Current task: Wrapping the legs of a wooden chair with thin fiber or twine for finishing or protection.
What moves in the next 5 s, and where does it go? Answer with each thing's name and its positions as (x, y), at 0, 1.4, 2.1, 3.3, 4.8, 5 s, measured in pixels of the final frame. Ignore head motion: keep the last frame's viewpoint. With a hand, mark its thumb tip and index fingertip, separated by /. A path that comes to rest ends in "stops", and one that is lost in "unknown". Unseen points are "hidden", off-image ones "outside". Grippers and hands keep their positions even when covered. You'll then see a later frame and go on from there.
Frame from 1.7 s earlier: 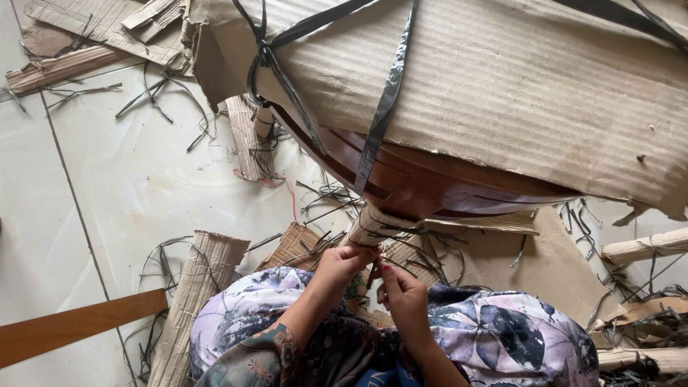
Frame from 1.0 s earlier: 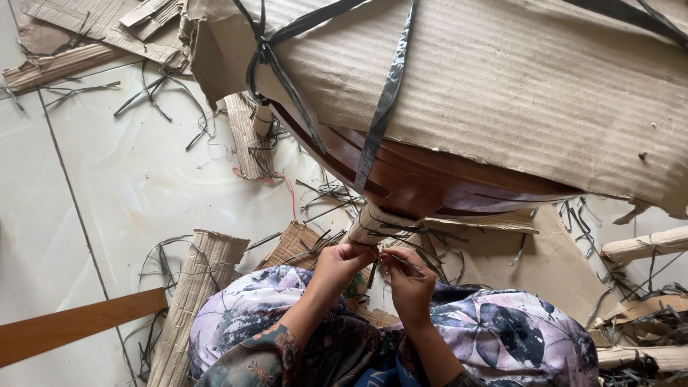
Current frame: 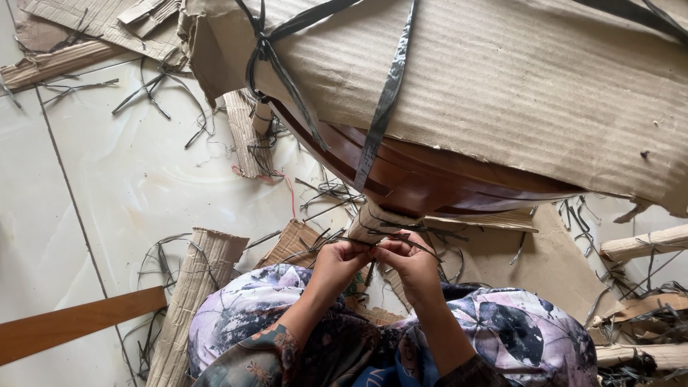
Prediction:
black twine strand: (373, 249) (375, 249) (371, 251) (354, 230) stops
left hand: (376, 257)/(375, 252) (374, 255)/(374, 251) (371, 255)/(370, 258) (374, 296)/(355, 294) (382, 341)/(370, 335) (389, 355)/(379, 353)
right hand: (370, 253)/(387, 235) (378, 250)/(380, 248) (369, 266)/(374, 253) (388, 314)/(411, 329) (338, 279)/(342, 277) (314, 257)/(328, 248)

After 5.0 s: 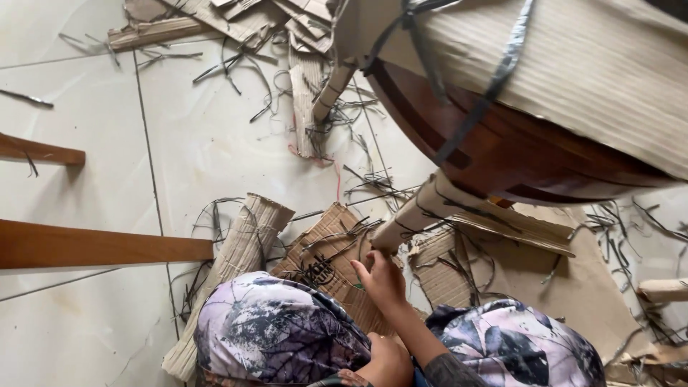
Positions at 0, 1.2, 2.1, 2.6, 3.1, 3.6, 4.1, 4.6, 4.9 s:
black twine strand: (363, 243) (405, 248) (397, 268) (401, 269) (404, 269) (398, 270) (392, 278) (402, 273) (393, 275)
left hand: (406, 378)/(395, 374) (379, 243)/(385, 234) (389, 275)/(384, 274) (397, 269)/(396, 270) (401, 271)/(395, 268) (393, 283)/(394, 281) (387, 287)/(384, 293) (392, 288)/(392, 292) (384, 281)/(385, 289)
right hand: (354, 265)/(367, 260) (416, 255)/(413, 256) (403, 285)/(400, 270) (403, 291)/(404, 272) (405, 275)/(404, 272) (398, 271)/(393, 273) (397, 274)/(399, 273) (401, 273)/(398, 271) (399, 278)/(396, 277)

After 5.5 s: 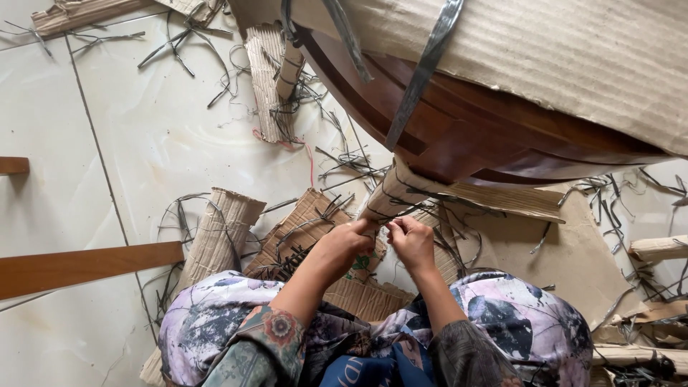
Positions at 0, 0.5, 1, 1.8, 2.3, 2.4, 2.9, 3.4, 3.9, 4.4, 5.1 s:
black twine strand: (382, 225) (382, 240) (382, 231) (366, 234) (368, 233) (368, 232) (375, 230) (373, 227) (353, 225) (353, 225) hidden
left hand: (362, 242)/(369, 251) (381, 241)/(382, 237) (380, 238)/(382, 239) (362, 234)/(360, 230) (374, 243)/(360, 223) (370, 238)/(358, 224) (376, 237)/(354, 229) (359, 233)/(338, 229) (375, 269)/(366, 259) (370, 273)/(369, 267) (355, 234)/(355, 229)
right hand: (389, 226)/(388, 230) (385, 250)/(384, 250) (389, 233)/(381, 233) (382, 237)/(369, 235) (380, 235)/(373, 234) (380, 234)/(374, 234) (382, 237)/(377, 237) (391, 231)/(395, 228) (446, 256)/(443, 247) (436, 269)/(435, 259) (408, 264)/(405, 236)

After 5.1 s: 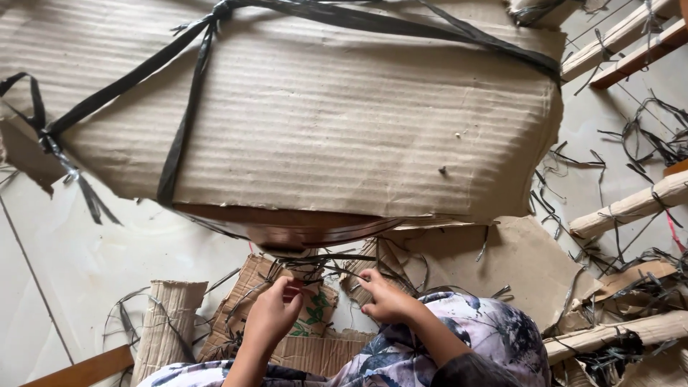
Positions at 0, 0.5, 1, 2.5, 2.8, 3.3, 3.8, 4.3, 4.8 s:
wooden chair covered in cardboard: (301, 118) (301, 118) (301, 118) (301, 118) (301, 118) (348, 89) (345, 66) (357, 75) (337, 65)
black twine strand: hidden hidden (356, 259) (358, 314) (386, 300) (357, 263) (308, 313) (276, 309) hidden
left hand: (299, 298)/(300, 291) (299, 303)/(300, 295) (308, 287)/(288, 267) (286, 291)/(282, 253) (277, 283)/(283, 258) (335, 279)/(299, 249) (273, 264)/(247, 233) (247, 262)/(225, 239) (247, 251)/(223, 226)
right hand: (366, 309)/(361, 278) (361, 255)/(362, 249) (384, 249)/(379, 249) (449, 352)/(419, 320) (491, 290)/(474, 305) (386, 258)/(383, 252) (302, 269)/(296, 248) (258, 318)/(263, 240) unknown

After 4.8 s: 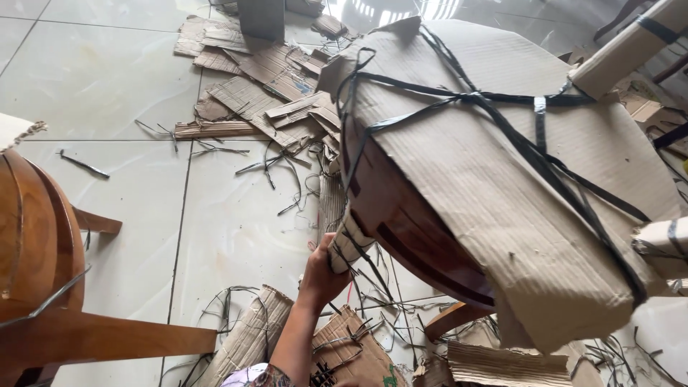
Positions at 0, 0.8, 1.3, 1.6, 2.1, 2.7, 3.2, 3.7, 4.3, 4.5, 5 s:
wooden chair covered in cardboard: (489, 172) (446, 172) (465, 166) (466, 155) (424, 151) (447, 148) (453, 153) (459, 153) (451, 161) stops
black twine strand: hidden hidden hidden (401, 341) (358, 340) (416, 332) (490, 321) (496, 330) hidden hidden hidden
left hand: (351, 268)/(345, 241) (425, 352)/(409, 303) (469, 326)/(467, 309) (421, 290)/(420, 285) (359, 274)/(358, 272) (354, 288)/(344, 274) (396, 303)/(385, 277) (399, 305)/(388, 275) (410, 306)/(382, 287) outside/(436, 379) outside

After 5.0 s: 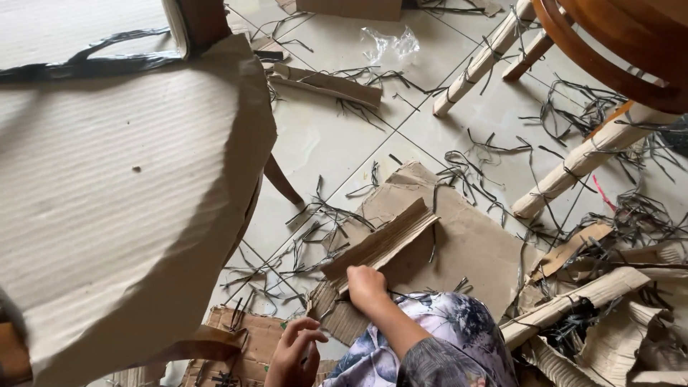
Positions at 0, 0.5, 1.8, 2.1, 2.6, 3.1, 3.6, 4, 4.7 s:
black twine strand: hidden hidden (259, 310) (274, 316) (282, 314) (260, 330) (230, 351) (198, 373) (284, 357)
folded corrugated cardboard strip: (381, 246) (371, 303) (179, 365) (161, 374) (170, 369) outside outside outside (177, 364)
left hand: (315, 348)/(320, 342) outside/(318, 371) (186, 367)/(171, 333) (181, 368)/(143, 356) (184, 349)/(142, 337) outside (208, 380)/outside outside (202, 350)/(165, 325)
right hand: (356, 279)/(357, 283) (340, 335)/(339, 333) (237, 319)/(238, 299) (246, 323)/(251, 316) (256, 324)/(260, 322) outside/(271, 377) (226, 368)/(223, 343) (255, 355)/outside (283, 379)/(296, 376)

